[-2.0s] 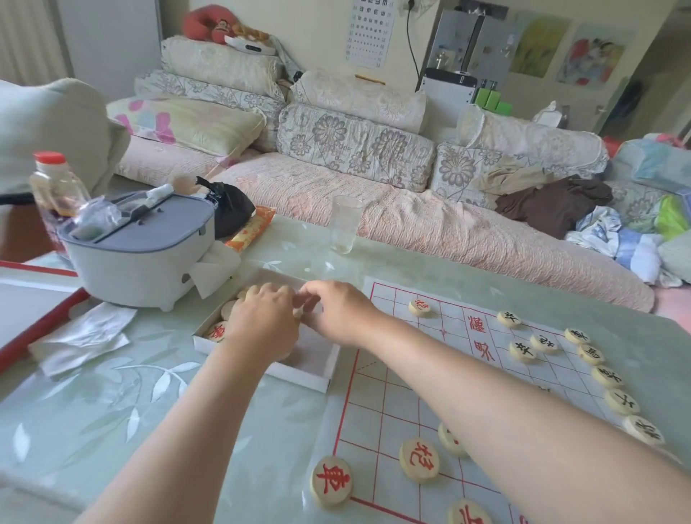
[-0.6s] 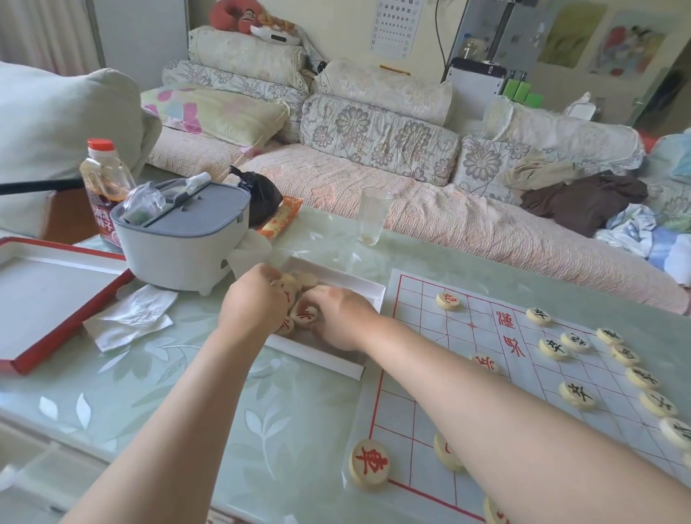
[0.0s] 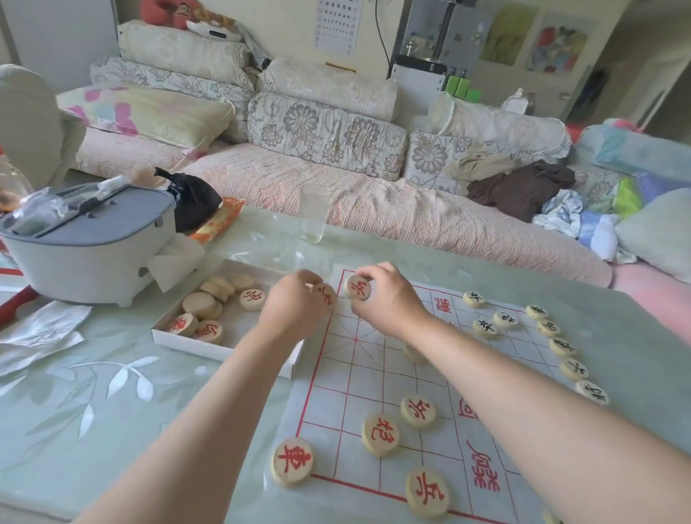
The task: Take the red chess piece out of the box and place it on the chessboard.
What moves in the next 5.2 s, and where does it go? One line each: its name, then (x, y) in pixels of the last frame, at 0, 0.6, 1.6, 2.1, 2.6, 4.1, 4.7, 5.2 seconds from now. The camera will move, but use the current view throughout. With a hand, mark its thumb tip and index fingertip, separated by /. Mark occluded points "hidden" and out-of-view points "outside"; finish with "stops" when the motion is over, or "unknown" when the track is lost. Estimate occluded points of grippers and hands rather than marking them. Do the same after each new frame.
red soldier chess piece: (358, 287) (414, 308) stops
red soldier chess piece: (323, 294) (364, 315) (412, 292) (409, 282) hidden (407, 283) stops
red general chess piece: (252, 298) (252, 298) (252, 298) (252, 298) (252, 298) (351, 288) (331, 328) (331, 330)
red chariot chess piece: (181, 325) (181, 325) (181, 325) (181, 325) (181, 325) hidden (283, 311) (302, 313)
left hand: (318, 285)/(321, 278) (356, 307)/(362, 300) (328, 318)/(327, 294) (333, 315)/(329, 291) (316, 300)/(313, 274) (233, 318)/(224, 312) (268, 304)/(281, 296) (294, 300)/(296, 302)
right hand: (352, 299)/(354, 281) (407, 309)/(411, 305) (402, 296)/(413, 288) (400, 284)/(408, 280) (356, 268)/(353, 271) (339, 291)/(349, 281) (323, 326)/(326, 320) (300, 334)/(297, 300)

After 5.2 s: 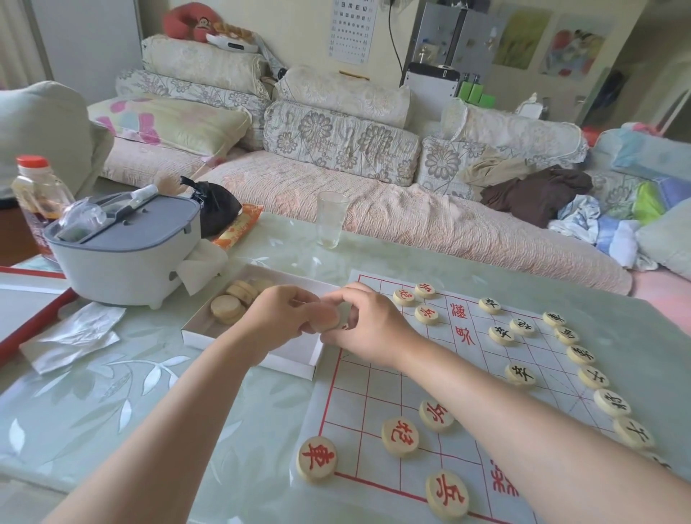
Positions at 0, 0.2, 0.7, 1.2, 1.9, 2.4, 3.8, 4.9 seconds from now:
red chariot chess piece: (325, 317) (314, 320) (357, 280) (366, 276) (363, 274) stops
red horse chess piece: (254, 325) (254, 325) (254, 325) (276, 315) (301, 304) (292, 287) (359, 285) (359, 285)
left hand: (317, 305)/(319, 306) (306, 308)/(309, 311) (249, 304)/(256, 296) (273, 320)/(272, 315) (300, 301)/(305, 288) (303, 284)/(298, 296) (234, 293)/(230, 281) (232, 312)/(241, 311)
right hand: (323, 338)/(320, 304) (315, 339)/(308, 307) (352, 289)/(358, 276) (359, 275)/(369, 273) (333, 272)/(327, 265) (291, 307)/(295, 282) (277, 286)/(265, 273) (267, 319)/(273, 311)

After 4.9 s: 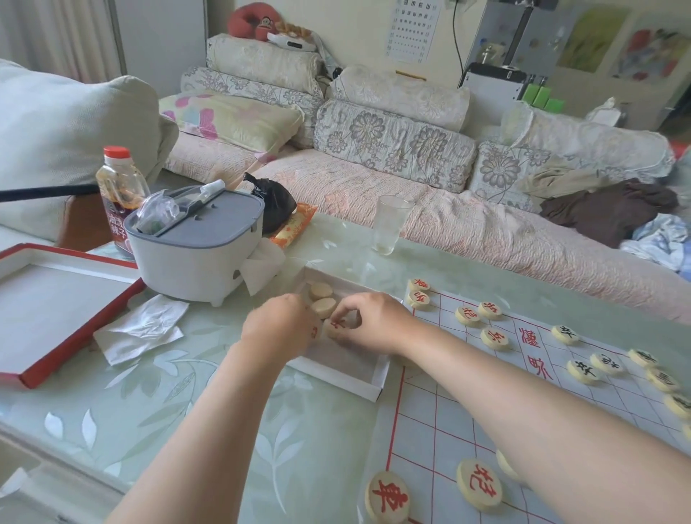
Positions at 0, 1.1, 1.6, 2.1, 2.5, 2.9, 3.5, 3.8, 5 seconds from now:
red advisor chess piece: (338, 323) (426, 294) hidden hidden hidden (416, 333) stops
red horse chess piece: (313, 331) (358, 325) (388, 328) (412, 324) (431, 329) (417, 401) (394, 448) stops
red elephant chess piece: hidden (289, 318) (289, 318) (289, 318) (289, 318) (289, 318) (289, 318) (289, 318) (349, 326)
left hand: (293, 319)/(301, 317) (374, 333)/(363, 311) (401, 338)/(396, 310) (423, 335)/(420, 306) (439, 352)/(437, 324) (412, 412)/(405, 379) (389, 518)/(392, 479) (324, 365)/(329, 358) (312, 323)/(315, 306)
right hand: (329, 330)/(333, 321) (415, 311)/(424, 297) (408, 329)/(418, 331) (432, 332)/(416, 313) (437, 351)/(435, 308) (413, 428)/(418, 393) (396, 446)/(396, 445) (375, 371)/(368, 370) (362, 311)/(351, 303)

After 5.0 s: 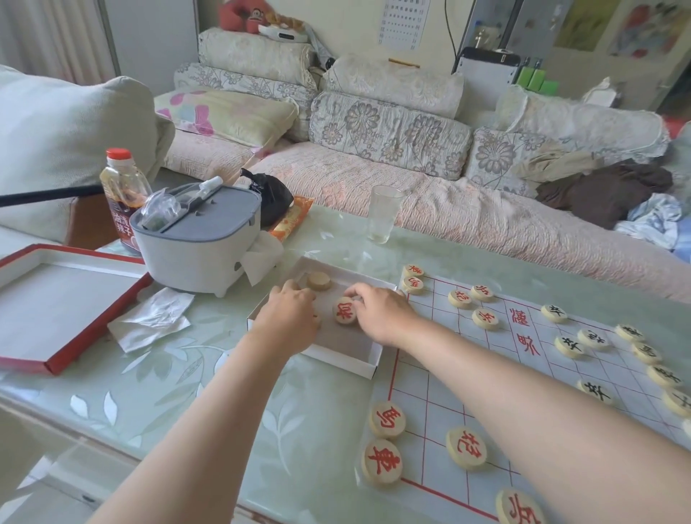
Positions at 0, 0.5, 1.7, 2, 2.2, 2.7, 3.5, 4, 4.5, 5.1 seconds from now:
red elephant chess piece: (345, 311) (346, 315) hidden hidden hidden (408, 297) stops
red elephant chess piece: hidden hidden (371, 305) (388, 303) (387, 320) (402, 379) (395, 383) stops
red advisor chess piece: (318, 280) (318, 280) (318, 280) (318, 280) (318, 280) (318, 280) (318, 280) (319, 284) (347, 299) (410, 346)
left hand: (310, 309)/(313, 294) (321, 312)/(316, 302) (379, 318)/(378, 286) (393, 310)/(388, 294) (383, 315)/(381, 309) (378, 357)/(384, 349) (313, 310)/(314, 290) (306, 298)/(311, 276) (341, 295)/(338, 287) (388, 362)/(395, 340)
right hand: (357, 297)/(347, 290) (336, 315)/(344, 298) (399, 285)/(392, 287) (385, 298)/(390, 293) (377, 334)/(383, 311) (406, 395)/(403, 359) (333, 300)/(320, 280) (311, 285)/(317, 285) (351, 307)/(343, 288) (403, 354)/(413, 344)

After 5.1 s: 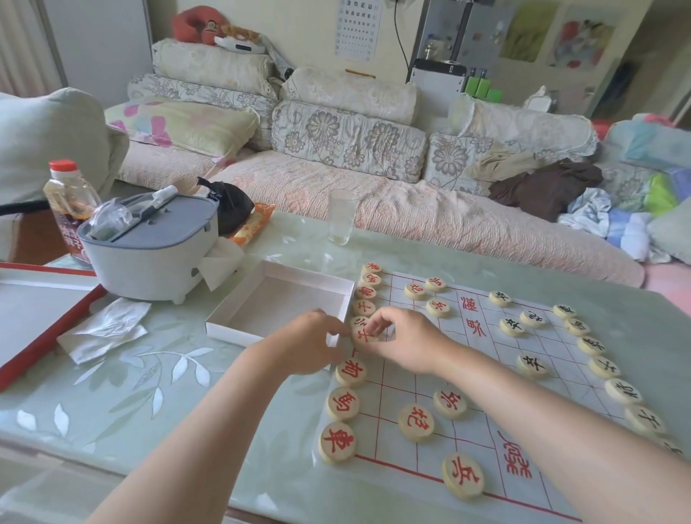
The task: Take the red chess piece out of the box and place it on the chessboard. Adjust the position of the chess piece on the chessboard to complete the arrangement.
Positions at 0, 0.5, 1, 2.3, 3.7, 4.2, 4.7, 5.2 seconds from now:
left hand: (344, 351)/(351, 331) (356, 348)/(367, 346) (430, 380)/(439, 367) (430, 442)/(432, 396) (448, 352)/(445, 339) (440, 343)/(442, 331) stops
right hand: (356, 342)/(367, 332) (365, 343)/(356, 343) (469, 376)/(449, 362) (462, 416)/(449, 385) (479, 358)/(471, 335) (444, 347)/(449, 318) (443, 349)/(440, 321) (440, 353)/(446, 335)

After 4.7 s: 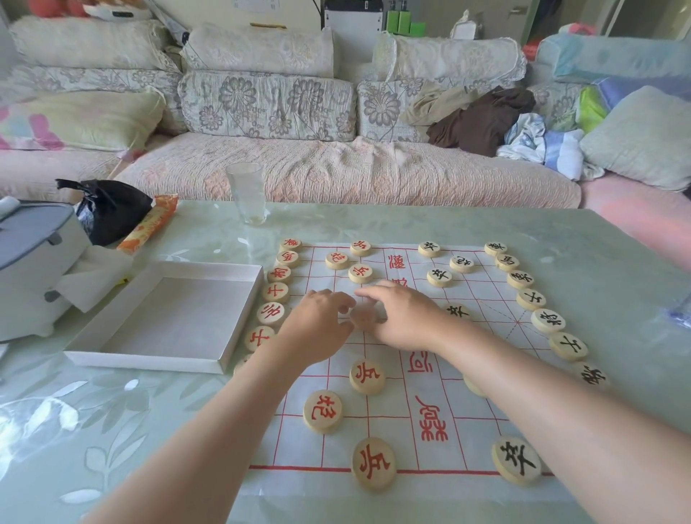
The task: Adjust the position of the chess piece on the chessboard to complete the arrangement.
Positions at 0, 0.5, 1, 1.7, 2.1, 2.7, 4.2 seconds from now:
left hand: (350, 319)/(355, 298) (354, 316)/(357, 295) (356, 322)/(357, 291) (206, 460)/(209, 432) (210, 486)/(206, 450) (155, 367)/(189, 360) (233, 373)/(243, 356)
right hand: (355, 321)/(354, 290) (352, 326)/(363, 304) (354, 324)/(365, 291) (216, 482)/(223, 432) (190, 488)/(218, 445) (248, 417)/(220, 388) (251, 362)/(250, 348)

